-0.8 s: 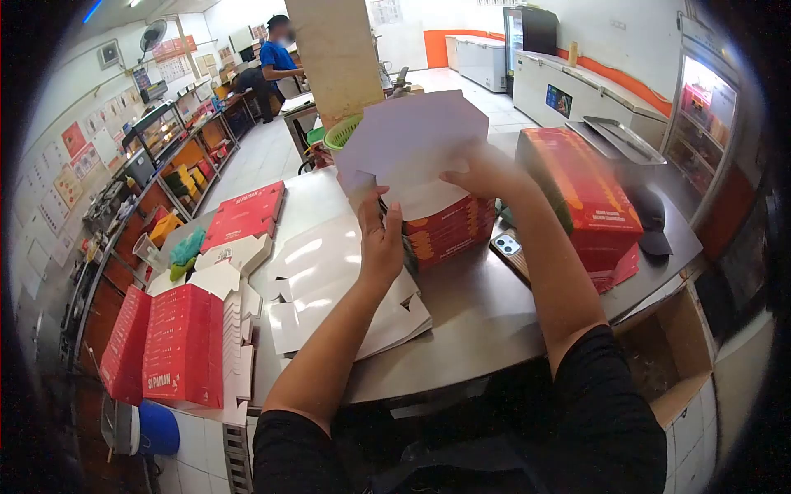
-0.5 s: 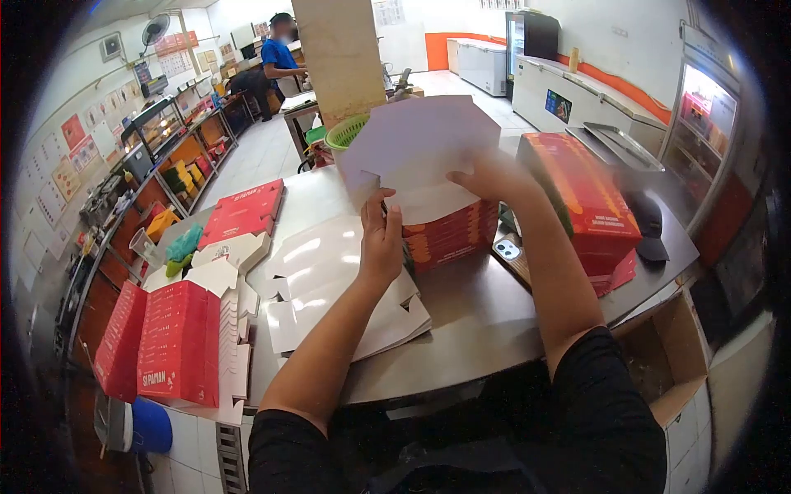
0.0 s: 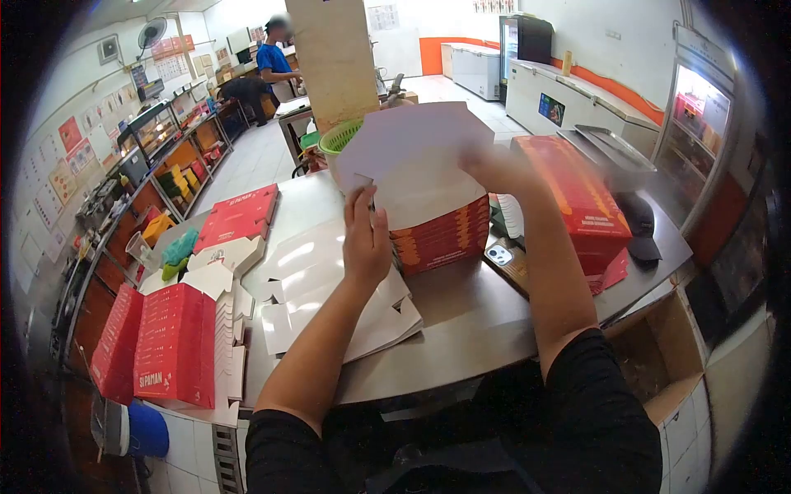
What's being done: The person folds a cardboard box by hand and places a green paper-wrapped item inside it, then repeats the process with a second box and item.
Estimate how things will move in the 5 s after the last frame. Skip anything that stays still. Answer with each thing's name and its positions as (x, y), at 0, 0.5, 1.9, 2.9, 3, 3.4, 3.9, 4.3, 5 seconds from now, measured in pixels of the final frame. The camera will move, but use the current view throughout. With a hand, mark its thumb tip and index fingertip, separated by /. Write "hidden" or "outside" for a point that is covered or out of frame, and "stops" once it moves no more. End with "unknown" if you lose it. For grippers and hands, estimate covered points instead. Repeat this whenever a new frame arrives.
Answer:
stack of nested red and green boxes with open white lids: (426, 200) (425, 197) (417, 192) (423, 193) (421, 194) (411, 180) (402, 172) (399, 182) (386, 164)
left hand: (379, 211)/(373, 188) (391, 203)/(371, 177) (412, 240)/(382, 203) (429, 251)/(383, 205) (428, 248)/(377, 205) (425, 236)/(370, 198) (407, 233)/(334, 181) (408, 234)/(358, 181) (360, 206)/(335, 189)
right hand: (462, 163)/(467, 160) (467, 173)/(476, 177) (380, 221)/(379, 201) (371, 205)/(382, 206) (367, 204)/(378, 204) (380, 172)/(390, 172) (401, 142)/(396, 133) (405, 147)/(405, 142) (444, 100)/(441, 104)

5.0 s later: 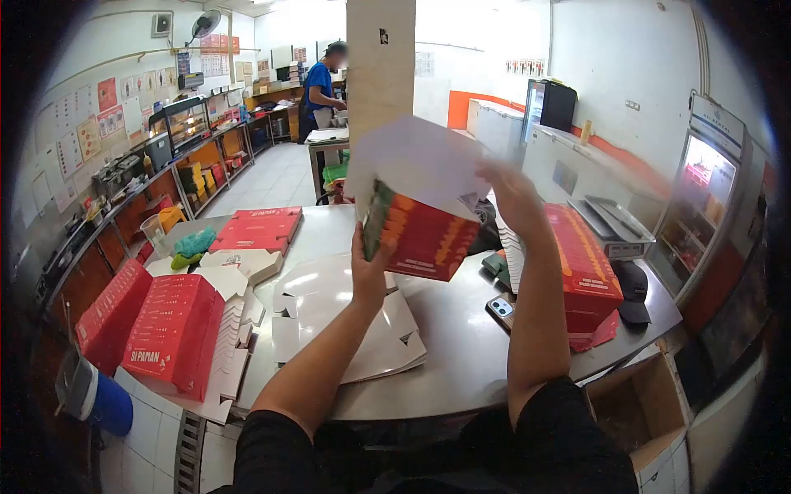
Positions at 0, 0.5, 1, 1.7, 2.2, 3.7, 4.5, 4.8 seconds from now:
stack of nested red and green boxes with open white lids: (420, 210) (409, 200) (423, 236) (411, 250) (409, 245) (441, 241) (439, 258) (449, 263)
left hand: (389, 242)/(366, 223) (366, 235)/(378, 221) (356, 229)/(377, 222) (338, 238)/(361, 240) (339, 234)/(362, 236) (374, 250)/(389, 250) (389, 316)/(374, 296) (357, 380)/(350, 354)
right hand: (481, 164)/(476, 166) (466, 164)/(451, 181) (418, 237)/(417, 231) (420, 281)/(407, 260) (413, 277)/(409, 257) (415, 253)/(429, 226) (448, 261)/(437, 252) (432, 251)/(427, 229)

